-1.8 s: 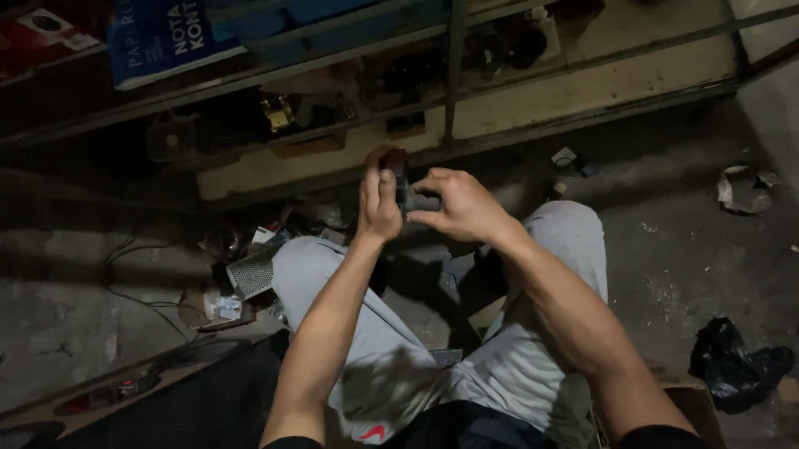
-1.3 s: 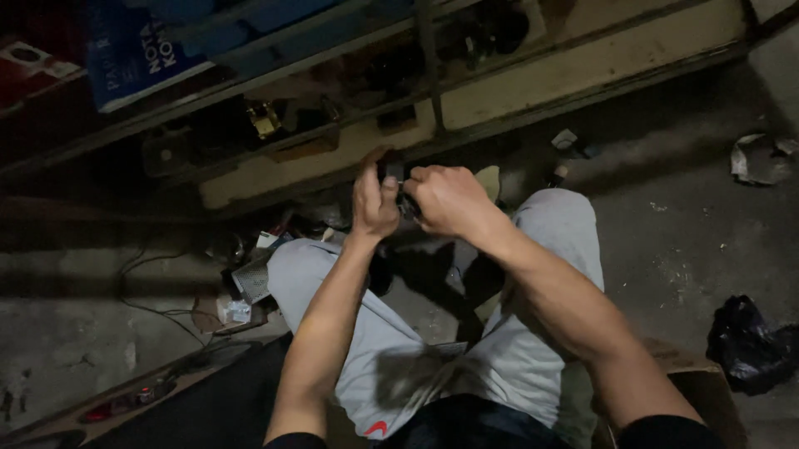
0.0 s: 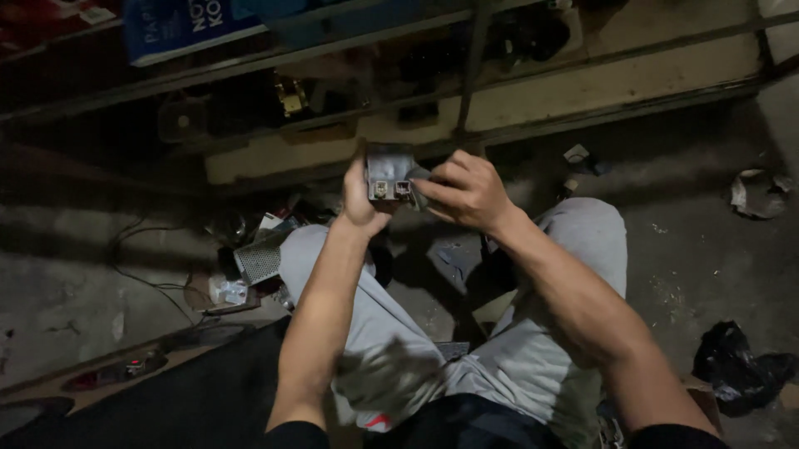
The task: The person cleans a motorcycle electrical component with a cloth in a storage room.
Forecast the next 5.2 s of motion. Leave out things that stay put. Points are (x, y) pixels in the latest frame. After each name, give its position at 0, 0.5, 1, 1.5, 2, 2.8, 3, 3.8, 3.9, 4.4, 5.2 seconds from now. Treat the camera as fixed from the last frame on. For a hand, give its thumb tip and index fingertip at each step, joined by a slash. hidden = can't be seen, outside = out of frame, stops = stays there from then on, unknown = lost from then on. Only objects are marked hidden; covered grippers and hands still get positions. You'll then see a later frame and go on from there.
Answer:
black electrical module with two connectors: (388, 173) (396, 171) (394, 176) (395, 174) (387, 169) (413, 182) (390, 174) (407, 186) (407, 185) (406, 188) (413, 183)
gray-green cleaning cloth: (423, 191) (425, 195) (427, 200) (436, 201) (444, 193) (430, 174) (452, 164) (428, 181) (426, 182) (424, 193) (450, 194)
left hand: (355, 143)/(398, 147) (374, 144)/(417, 167) (365, 144)/(408, 163) (363, 147)/(408, 161) (349, 141)/(401, 145) (391, 151)/(410, 166) (362, 149)/(390, 145) (385, 153)/(420, 164) (391, 154)/(424, 168) (391, 158)/(416, 174) (390, 151)/(421, 171)
right hand: (427, 201)/(416, 182) (429, 208)/(423, 182) (435, 210)/(417, 187) (419, 209)/(417, 195) (438, 194)/(433, 179) (438, 187)/(431, 154) (457, 171)/(456, 147) (439, 191)/(422, 166) (437, 192)/(421, 165) (435, 209)/(415, 193) (446, 201)/(436, 191)

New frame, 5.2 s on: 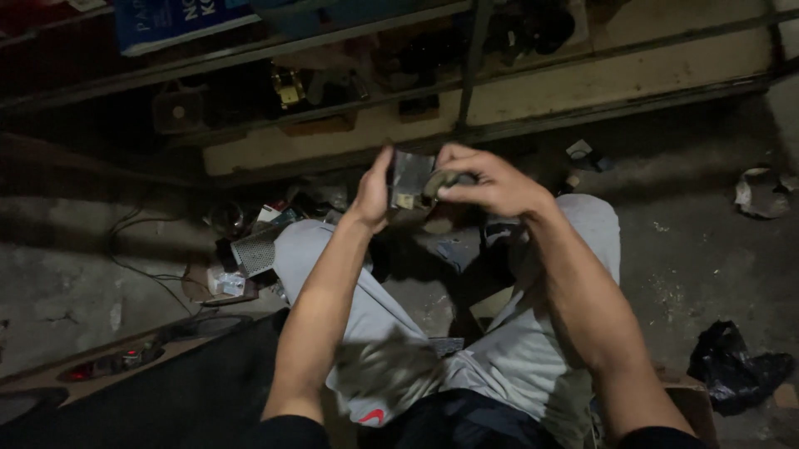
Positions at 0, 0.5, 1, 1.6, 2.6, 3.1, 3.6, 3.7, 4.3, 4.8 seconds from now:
black electrical module with two connectors: (411, 178) (390, 169) (379, 165) (380, 167) (369, 155) (371, 155) (370, 159) (366, 163) (350, 160) (367, 170)
gray-green cleaning cloth: (447, 191) (436, 180) (425, 186) (439, 190) (400, 197) (397, 202) (399, 208) (396, 213) (425, 236) (449, 201)
left hand: (388, 146)/(419, 167) (357, 139)/(407, 140) (332, 162)/(362, 142) (340, 162)/(363, 140) (324, 163)/(352, 146) (329, 161)/(361, 139) (335, 170)/(360, 130) (332, 175)/(356, 128) (300, 161)/(336, 126) (315, 153)/(374, 126)
right hand: (442, 198)/(433, 187) (429, 194)/(421, 167) (413, 196)/(411, 173) (437, 198)/(434, 176) (398, 212)/(393, 175) (395, 217)/(394, 176) (396, 227)/(392, 179) (393, 232)/(390, 180) (443, 230)/(429, 189) (468, 192)/(455, 158)

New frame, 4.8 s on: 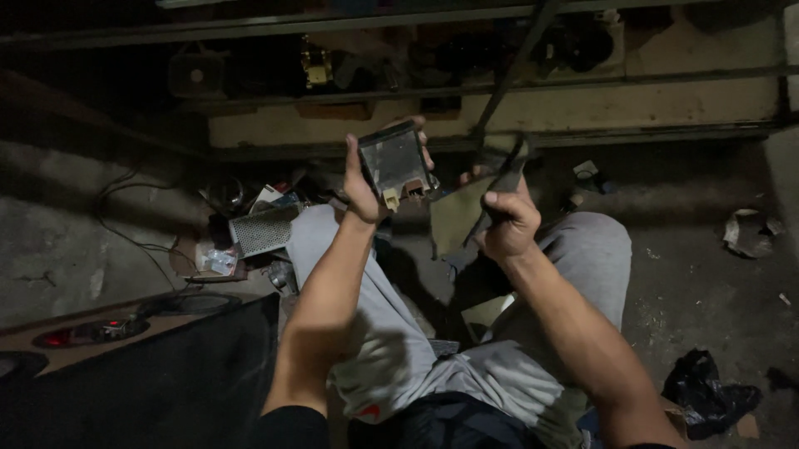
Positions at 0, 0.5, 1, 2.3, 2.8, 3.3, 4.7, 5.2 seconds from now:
black electrical module with two connectors: (396, 163) (419, 166) (441, 180) (461, 179) (460, 171) (484, 172) (475, 175) (439, 176)
gray-green cleaning cloth: (474, 206) (468, 166) (517, 136) (490, 155) (518, 154) (536, 149) (498, 145) (456, 162)
left hand: (346, 138)/(410, 120) (375, 142)/(415, 132) (408, 149)/(444, 146) (472, 166)/(459, 157) (456, 179)/(446, 156) (459, 174)/(465, 153) (454, 190)/(443, 175) (427, 152)/(459, 152)
right hand: (495, 199)/(487, 164) (456, 181)/(478, 141) (499, 143)/(520, 130) (503, 151)/(500, 143) (543, 132)/(533, 118) (558, 134)/(541, 120) (496, 146)/(486, 142) (447, 184)/(460, 172)

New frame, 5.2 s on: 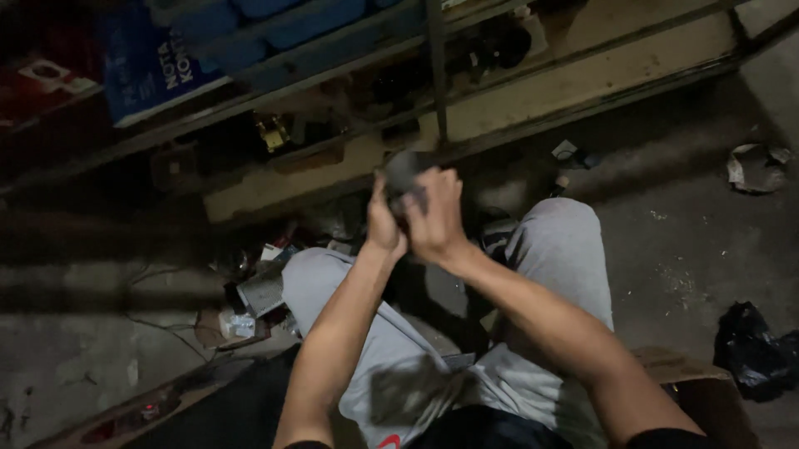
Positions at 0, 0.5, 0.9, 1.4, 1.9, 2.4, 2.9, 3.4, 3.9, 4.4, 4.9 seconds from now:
black electrical module with two connectors: (401, 193) (380, 179) (390, 191) (408, 185) (399, 173) (404, 183) (397, 180) (396, 183) (381, 168) (396, 182) (411, 188)
gray-green cleaning cloth: (409, 177) (401, 173) (398, 183) (433, 153) (473, 136) (419, 159) (420, 156) (410, 162) (407, 164) (529, 127) (505, 119)
left hand: (382, 175)/(415, 167) (355, 170)/(382, 157) (386, 167)/(401, 160) (431, 202)/(375, 153) (414, 190)/(365, 158) (399, 191)/(383, 169) (414, 196)/(379, 162) (411, 200)/(374, 161) (391, 183)/(362, 149) (413, 191)/(358, 158) (426, 215)/(362, 178)
right hand: (406, 199)/(416, 186) (402, 192)/(413, 188) (403, 199)/(414, 189) (438, 151)/(412, 156) (491, 127)/(472, 112) (431, 168)/(432, 135) (437, 145)/(443, 135) (406, 173)/(410, 157) (410, 184)/(418, 173) (547, 101)/(532, 91) (529, 116)/(501, 108)

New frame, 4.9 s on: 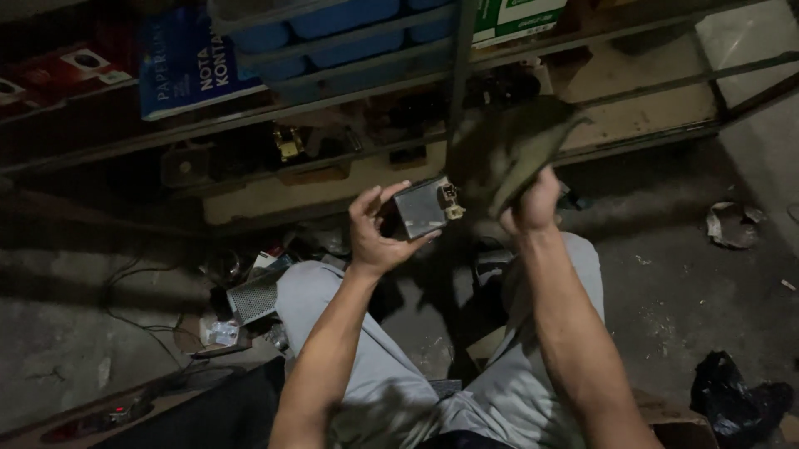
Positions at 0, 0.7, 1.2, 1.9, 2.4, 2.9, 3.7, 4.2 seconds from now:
black electrical module with two connectors: (424, 207) (396, 199) (390, 198) (397, 201) (386, 192) (374, 200) (384, 226) (380, 198)
gray-green cleaning cloth: (514, 150) (433, 198) (425, 207) (453, 182) (446, 210) (446, 192) (411, 226) (435, 195)
left hand: (435, 233)/(380, 193) (381, 209)/(378, 167) (377, 198)/(420, 187) (384, 231)/(354, 151) (385, 214)/(331, 150) (345, 192)/(387, 173) (371, 197)/(390, 194) (355, 183)/(386, 164)
right hand: (537, 149)/(512, 139) (436, 211)/(450, 191) (433, 211)/(459, 197) (455, 193)/(474, 172) (462, 192)/(461, 169) (451, 197)/(464, 169) (412, 244)/(410, 214) (432, 200)/(442, 177)

